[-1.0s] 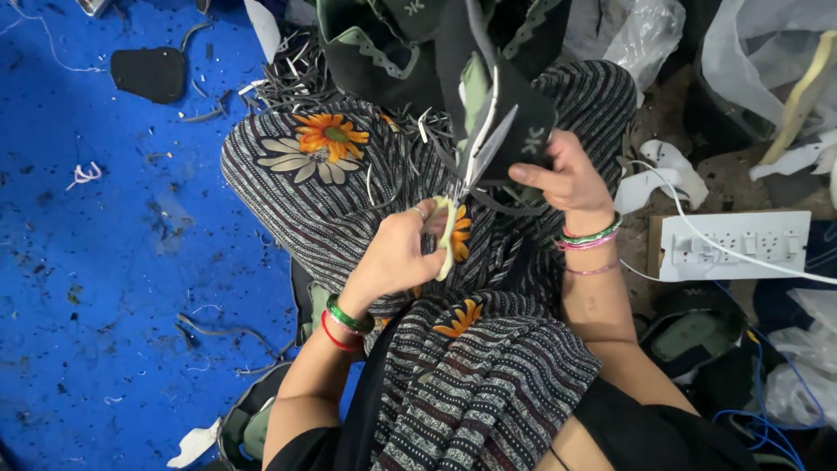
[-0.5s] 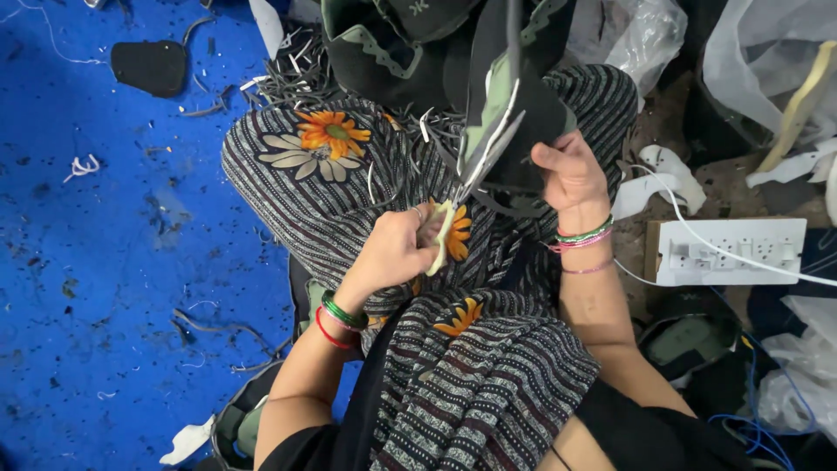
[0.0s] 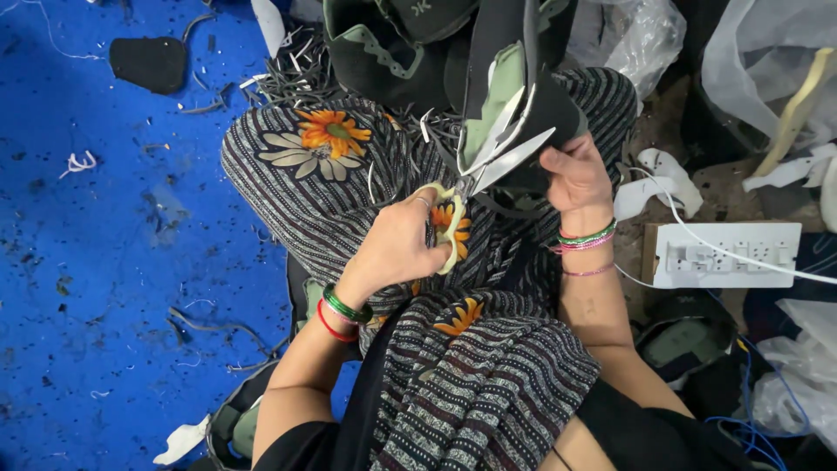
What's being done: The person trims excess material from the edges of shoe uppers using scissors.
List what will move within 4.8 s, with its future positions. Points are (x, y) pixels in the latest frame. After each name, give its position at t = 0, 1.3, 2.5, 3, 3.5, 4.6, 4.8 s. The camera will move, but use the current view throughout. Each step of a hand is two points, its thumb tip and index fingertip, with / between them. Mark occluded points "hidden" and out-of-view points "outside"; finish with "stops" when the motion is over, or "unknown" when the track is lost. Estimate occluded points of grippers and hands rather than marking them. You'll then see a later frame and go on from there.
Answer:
scissors with pale yellow handles: (464, 187) (470, 187) (468, 181) (472, 193) (471, 197) (388, 188) (443, 207)
black shoe upper with green lining: (521, 105) (529, 100) (538, 91) (543, 94) stops
left hand: (446, 241)/(435, 210) (444, 241)/(447, 203) (445, 234)/(449, 215) (435, 246)/(443, 198) (439, 248)/(451, 213) (419, 248)/(422, 256) (452, 263)/(465, 258)
right hand: (546, 153)/(542, 103) (531, 166)/(538, 109) (522, 160)/(536, 110) (538, 169)/(558, 98) (529, 175)/(540, 114) (580, 147)/(562, 92) (546, 178)/(552, 112)

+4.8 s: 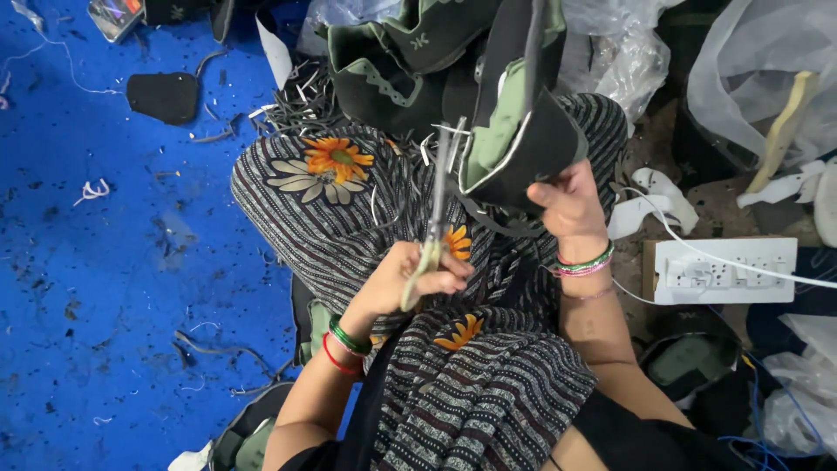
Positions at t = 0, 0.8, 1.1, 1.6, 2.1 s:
scissors with pale yellow handles: (435, 222) (443, 219) (456, 228) stops
black shoe upper with green lining: (523, 120) (535, 113) (549, 133) (524, 147) (517, 157)
left hand: (446, 276)/(459, 272) (451, 272)/(452, 256) (447, 282)/(440, 260) (446, 279)/(446, 269) (452, 274)/(455, 264)
right hand: (532, 193)/(535, 132) (541, 177)/(536, 125) (557, 163)/(559, 113) (525, 187)/(529, 128) (508, 202)/(507, 141)

